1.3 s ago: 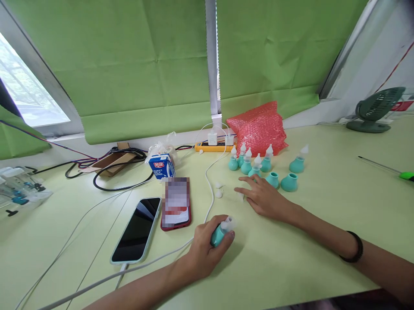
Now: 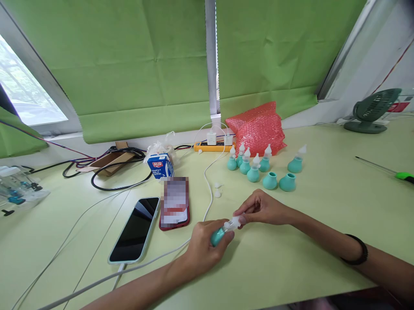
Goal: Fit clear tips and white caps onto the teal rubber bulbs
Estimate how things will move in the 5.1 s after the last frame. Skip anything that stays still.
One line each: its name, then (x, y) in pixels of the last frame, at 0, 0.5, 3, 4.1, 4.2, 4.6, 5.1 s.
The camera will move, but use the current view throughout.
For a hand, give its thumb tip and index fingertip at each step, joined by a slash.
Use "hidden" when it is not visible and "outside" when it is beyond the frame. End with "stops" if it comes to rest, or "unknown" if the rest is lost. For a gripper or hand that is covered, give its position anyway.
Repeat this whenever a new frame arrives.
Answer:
teal rubber bulb: (217, 236) (216, 234) (232, 176) stops
clear plastic tip: (228, 226) (225, 225) (232, 166) stops
clear plastic tip: hidden hidden hidden (222, 210) (221, 211) (228, 228) (230, 226)
white pointed cap: (236, 221) (231, 220) (232, 160) stops
left hand: (233, 233)/(238, 230) (231, 229)/(233, 232) (221, 221)/(223, 216) (223, 216)/(223, 210) (221, 216)/(220, 211) (227, 235)/(231, 227) (228, 232)/(228, 226)
right hand: (241, 223)/(231, 217) (234, 222)/(227, 219) (259, 210)/(253, 211) (223, 216)/(220, 207) (225, 213)/(219, 203) (233, 201)/(223, 196) (222, 210)/(218, 211)

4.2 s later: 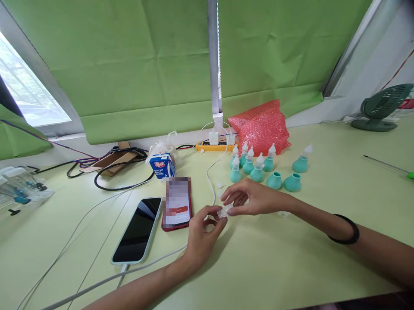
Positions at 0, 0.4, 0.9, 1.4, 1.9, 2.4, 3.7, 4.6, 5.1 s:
clear plastic tip: (224, 212) (232, 230) (234, 227) (225, 217) (225, 218) (225, 213) (226, 213) (226, 219) (224, 221)
left hand: (225, 218)/(223, 212) (231, 237)/(235, 228) (232, 234)/(232, 227) (228, 220)/(226, 216) (227, 220)/(226, 215) (227, 222)/(226, 214) (226, 220)/(226, 222) (222, 215)/(221, 223) (221, 213)/(219, 218)
right hand: (229, 214)/(222, 204) (236, 202)/(226, 196) (226, 211)/(221, 212) (234, 216)/(226, 211) (235, 221)/(227, 215) (233, 224)/(222, 212) (228, 221)/(221, 216) (231, 225)/(223, 221) (230, 224)/(226, 223)

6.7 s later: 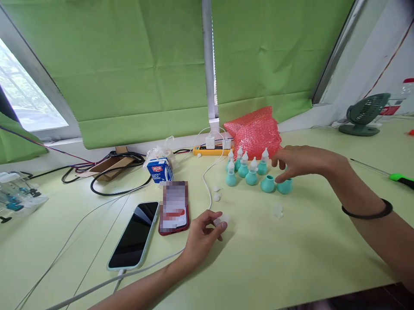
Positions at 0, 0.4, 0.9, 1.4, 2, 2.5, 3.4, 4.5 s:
teal rubber bulb: (268, 184) (266, 186) (231, 219) (231, 213) (231, 212) (231, 217) (231, 226) (211, 237)
clear plastic tip: (221, 220) (220, 216) (216, 217) (213, 215) (218, 218) (218, 222) (216, 222) (219, 220)
white pointed cap: (217, 197) (217, 197) (217, 197) (217, 197) (217, 197) (217, 197) (217, 197) (222, 212)
left hand: (226, 223)/(223, 220) (219, 218)/(219, 206) (220, 220)/(216, 214) (215, 214)/(214, 207) (223, 219)/(223, 219) (223, 227)/(223, 228) (221, 230)/(219, 220) (222, 223)/(221, 229)

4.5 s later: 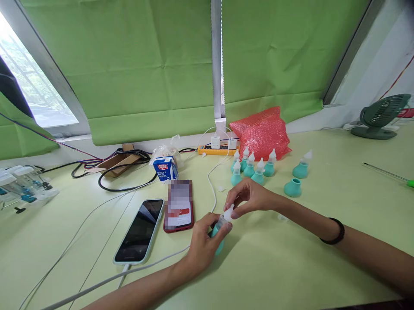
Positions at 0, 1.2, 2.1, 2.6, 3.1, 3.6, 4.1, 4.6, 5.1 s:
teal rubber bulb: (217, 237) (215, 229) (246, 201) (251, 192) (247, 187) stops
clear plastic tip: (224, 220) (222, 220) (251, 184) (253, 180) (251, 178) stops
white pointed cap: (229, 212) (225, 213) (253, 173) (253, 172) stops
white pointed cap: (221, 188) (221, 188) (221, 188) (221, 188) (221, 188) (221, 188) (228, 202) (234, 201) (234, 201)
left hand: (229, 223)/(226, 229) (228, 223)/(228, 231) (221, 220)/(227, 211) (225, 225)/(232, 225) (224, 226)/(232, 225) (224, 227)/(232, 227) (223, 226)/(230, 222) (225, 228)/(231, 224) (224, 217)/(223, 215)
right hand: (236, 217)/(228, 207) (229, 218)/(231, 213) (250, 176)/(253, 175) (251, 171)/(253, 172) (238, 175)/(234, 171) (228, 199)/(219, 199) (234, 204)/(227, 202) (233, 205)/(225, 202) (226, 214)/(222, 215)

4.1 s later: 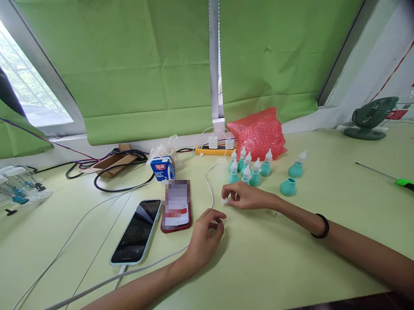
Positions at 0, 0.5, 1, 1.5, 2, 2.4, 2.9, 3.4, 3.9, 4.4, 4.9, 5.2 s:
clear plastic tip: (278, 214) (278, 214) (278, 214) (278, 214) (279, 210) (227, 217) (230, 222) stops
left hand: (221, 224)/(227, 221) (222, 227)/(229, 223) (221, 216)/(221, 214) (223, 219)/(223, 217) (226, 225)/(226, 225) (226, 225)/(225, 224) (227, 225)/(226, 221) (223, 219)/(228, 214) (223, 218)/(227, 214) (223, 222)/(229, 219) (226, 223)/(229, 218) (226, 223)/(230, 215)
right hand: (231, 203)/(224, 201) (230, 204)/(223, 201) (223, 213)/(219, 213) (236, 209)/(231, 208) (283, 213)/(275, 212) (228, 219)/(221, 212) (229, 218)/(224, 215) stops

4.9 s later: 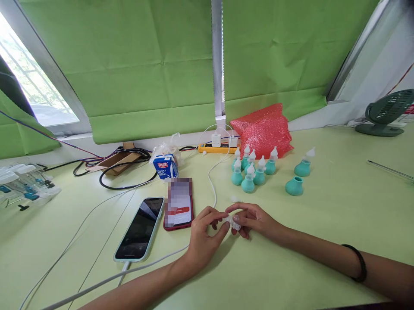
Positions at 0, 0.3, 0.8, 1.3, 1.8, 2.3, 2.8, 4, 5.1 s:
teal rubber bulb: (294, 187) (294, 187) (294, 187) (294, 187) (294, 187) (294, 187) (294, 187) (275, 202) (251, 224)
clear plastic tip: (235, 223) (235, 223) (236, 224) (236, 222) (236, 223) (230, 219) (229, 221) (224, 218) (231, 226)
left hand: (228, 223)/(231, 218) (229, 223)/(232, 215) (228, 222)/(233, 215) (228, 222)/(232, 219) (225, 231)/(233, 226) (232, 226)/(230, 214) (234, 228)/(232, 222) (230, 224)/(226, 214) (237, 231)/(233, 221)
right hand: (233, 217)/(225, 213) (233, 217)/(225, 214) (233, 217)/(225, 214) (233, 214)/(225, 213) (233, 217)/(224, 215) (235, 227)/(231, 218) (235, 230)/(231, 225) (281, 201)/(287, 200) (248, 227)/(243, 224)

